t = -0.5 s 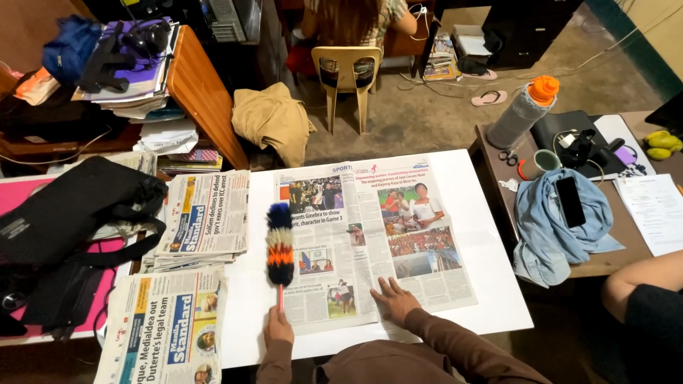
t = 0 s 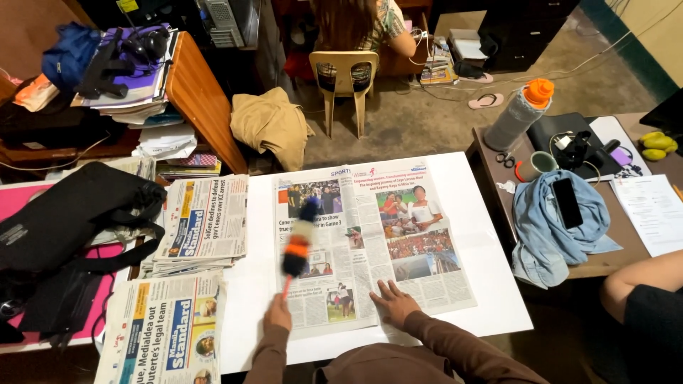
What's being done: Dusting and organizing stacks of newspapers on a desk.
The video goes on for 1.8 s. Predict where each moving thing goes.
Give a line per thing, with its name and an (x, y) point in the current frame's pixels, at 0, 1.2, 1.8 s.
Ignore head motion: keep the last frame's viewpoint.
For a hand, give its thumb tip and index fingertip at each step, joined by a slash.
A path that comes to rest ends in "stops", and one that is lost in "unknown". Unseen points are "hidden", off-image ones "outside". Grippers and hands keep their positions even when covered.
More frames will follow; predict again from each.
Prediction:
multicolored feather duster: (298, 246) (284, 191) (287, 200)
left hand: (284, 297)/(283, 292) (290, 232)/(289, 230) (285, 249)/(285, 246)

